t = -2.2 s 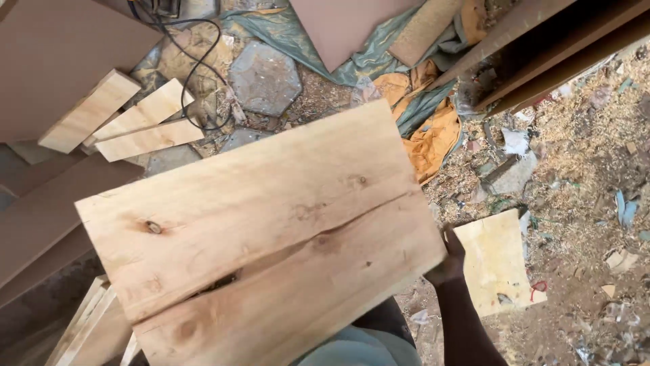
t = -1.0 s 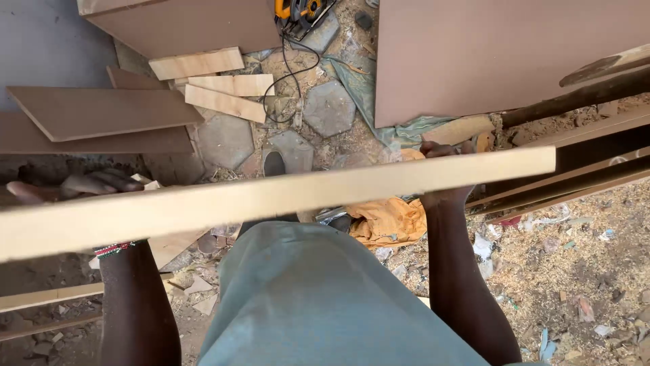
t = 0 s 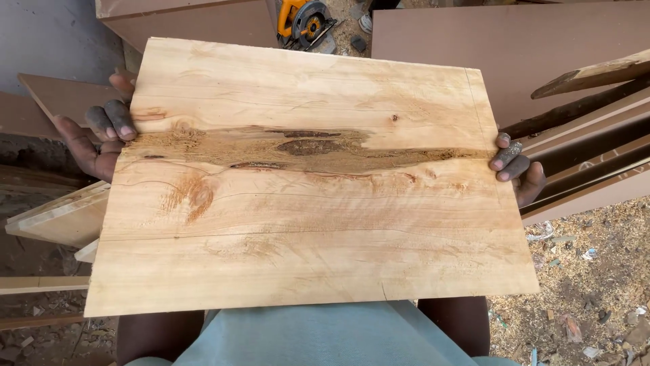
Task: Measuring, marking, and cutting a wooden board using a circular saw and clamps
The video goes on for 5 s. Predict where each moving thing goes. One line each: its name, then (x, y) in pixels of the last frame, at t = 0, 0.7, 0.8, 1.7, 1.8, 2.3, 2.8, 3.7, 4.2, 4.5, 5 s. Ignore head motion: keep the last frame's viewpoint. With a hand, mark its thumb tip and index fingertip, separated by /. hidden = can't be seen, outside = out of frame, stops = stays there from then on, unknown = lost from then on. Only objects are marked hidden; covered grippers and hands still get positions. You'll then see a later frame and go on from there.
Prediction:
knotty light wooden board: (313, 175) (306, 183) (303, 187) (292, 165) (298, 164) (305, 163) (327, 169) (336, 174) (333, 173) (330, 175) (320, 172)
left hand: (64, 127)/(111, 147) (62, 143)/(105, 157) (75, 147)/(77, 142) (155, 113)/(163, 92) (172, 113)/(185, 107) (191, 110)/(191, 127) (232, 96)/(225, 116) (251, 95)/(241, 123) (250, 94)/(239, 123) (245, 95)/(225, 125) (244, 98)/(216, 126)
right hand: (445, 132)/(425, 126) (429, 139)/(403, 136) (434, 141)/(407, 139) (430, 136)/(428, 138) (431, 137)/(435, 137) (413, 150)/(425, 148) (408, 183)/(449, 181) (435, 206)/(449, 207) (421, 205)/(451, 209) (401, 202)/(447, 199) (344, 205)/(370, 194)

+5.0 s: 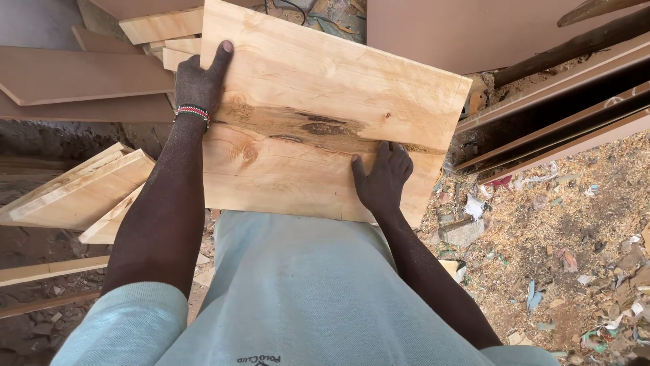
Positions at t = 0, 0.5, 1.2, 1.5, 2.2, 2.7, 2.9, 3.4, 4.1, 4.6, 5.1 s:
left hand: (228, 39)/(200, 77) (222, 39)/(203, 77) (237, 38)/(207, 71) (244, 39)/(222, 73) (248, 37)/(223, 69) (252, 35)/(229, 67) (253, 35)/(231, 66) (254, 39)/(236, 61) (242, 40)/(227, 62) (241, 41)/(225, 64) (231, 39)/(218, 62)
right hand: (353, 157)/(381, 143) (336, 171)/(343, 143) (290, 174)/(298, 134) (299, 176)/(304, 138) (313, 177)/(326, 135) (298, 155)/(324, 114) (304, 155)/(322, 125) (299, 158)/(321, 120) (311, 153)/(332, 121) (306, 149)/(332, 120) (367, 158)/(398, 140)

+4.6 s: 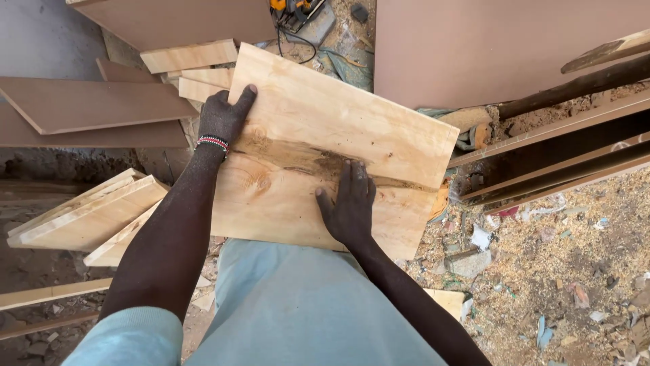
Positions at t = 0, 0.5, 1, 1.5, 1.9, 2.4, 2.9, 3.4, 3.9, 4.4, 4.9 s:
knotty light wooden board: (327, 159) (327, 146) (339, 141) (384, 107) (358, 132) (238, 92) (194, 48) outside outside (155, 37) outside
left hand: (257, 78)/(241, 97) (248, 76)/(234, 95) (207, 59)/(207, 65) (122, 34)/(193, 73) (128, 76)/(163, 74) (92, 43)/(99, 74) (83, 75)/(106, 102) outside outside/(63, 82) (79, 78)/(133, 107) (104, 56)/(143, 90)
right hand: (316, 183)/(343, 155) (377, 191)/(408, 174) (501, 160)/(460, 154) (629, 157)/(588, 152) (528, 140)/(500, 144) (373, 34)/(370, 63) outside outside outside outside outside

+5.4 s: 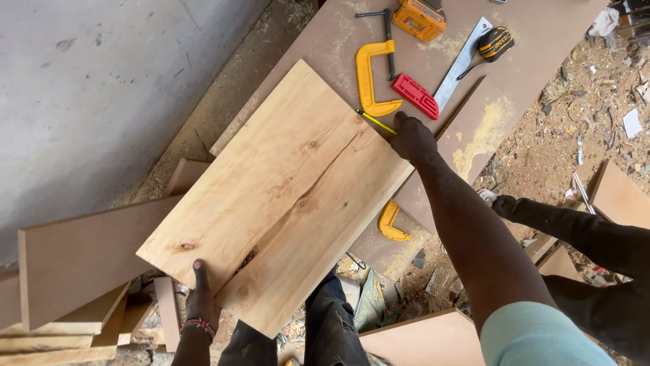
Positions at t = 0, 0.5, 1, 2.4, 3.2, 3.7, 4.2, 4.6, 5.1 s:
knotty light wooden board: (276, 198) (292, 183) (292, 180) (284, 183) stops
yellow pencil: (379, 123) (424, 125) (516, 44) outside outside outside outside outside (433, 158)
black and orange tape measure: (495, 44) (495, 44) (490, 44) outside outside outside outside outside (285, 358)
left hand: (193, 259)/(213, 285) (278, 227)/(226, 211) (375, 177)/(323, 121) (277, 309)/(269, 255) outside outside outside outside (292, 337)/(293, 346)
right hand: (384, 133)/(395, 130) (436, 137)/(444, 128) (484, 45)/(511, 36) outside outside outside outside outside (432, 167)/(422, 163)

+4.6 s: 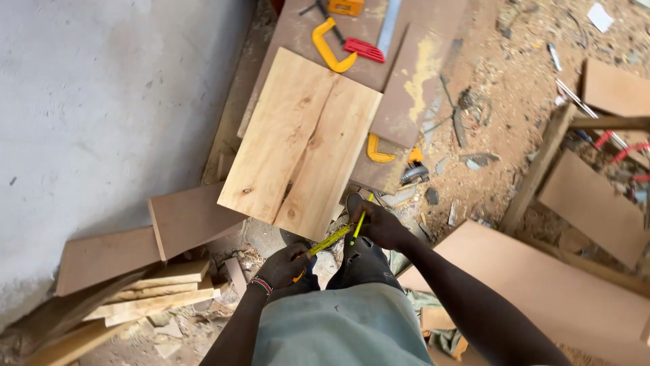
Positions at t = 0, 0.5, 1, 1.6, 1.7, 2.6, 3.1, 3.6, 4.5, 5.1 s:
yellow pencil: (361, 221) (384, 89) (382, 91) (374, 83) (372, 83) (358, 103) (343, 141) (350, 143) (350, 141) (379, 100)
black and orange tape measure: (300, 270) (324, 249) (320, 246) (315, 239) (308, 238) (299, 240) stops
left hand: (313, 254)/(311, 258) (326, 239)/(329, 246) (324, 235)/(319, 247) (315, 225)/(313, 234) (310, 224)/(308, 232) (301, 226)/(298, 235) (301, 224)/(298, 234) (301, 223)/(298, 234) (303, 223)/(302, 235) (305, 226)/(305, 238)
right hand: (349, 232)/(351, 222) (386, 96)/(379, 95) (380, 92)/(377, 90) (376, 85)/(370, 82) (373, 83)/(367, 82) (346, 107)/(341, 116) (327, 155)/(327, 157) (334, 158)/(330, 159) (336, 158)/(333, 158) (370, 86)/(367, 84)

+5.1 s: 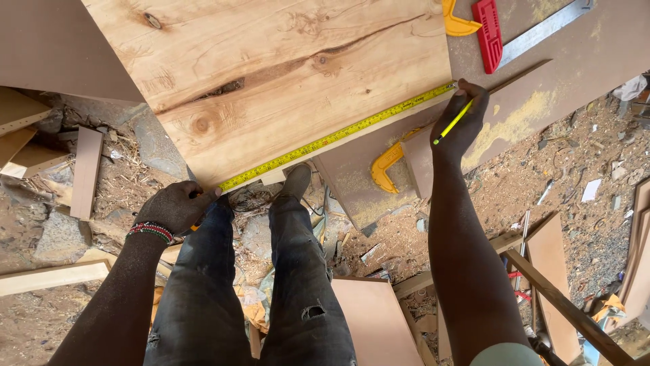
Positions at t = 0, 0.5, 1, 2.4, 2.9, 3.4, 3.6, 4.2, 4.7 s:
yellow pencil: (454, 121) (445, 127) (459, 126) (346, 158) (347, 159) (347, 157) (347, 154) (347, 129) outside
black and orange tape measure: (195, 219) (195, 218) (196, 217) (198, 204) (198, 204) (198, 202) (199, 201) (172, 203) (85, 63)
left hand: (220, 194)/(207, 205) (219, 191)/(209, 201) (220, 192)/(208, 202) (213, 187)/(204, 196) (214, 186)/(205, 196) (215, 185)/(207, 194) (214, 185)/(205, 194) (198, 173)/(203, 183) (118, 27)/(122, 54)
right hand: (463, 91)/(463, 85) (447, 104)/(453, 93) (449, 107)/(459, 88) (316, 153)/(315, 148) (313, 154)/(313, 150) (313, 151)/(313, 148) (313, 152)/(314, 148) (309, 119)/(309, 117) outside

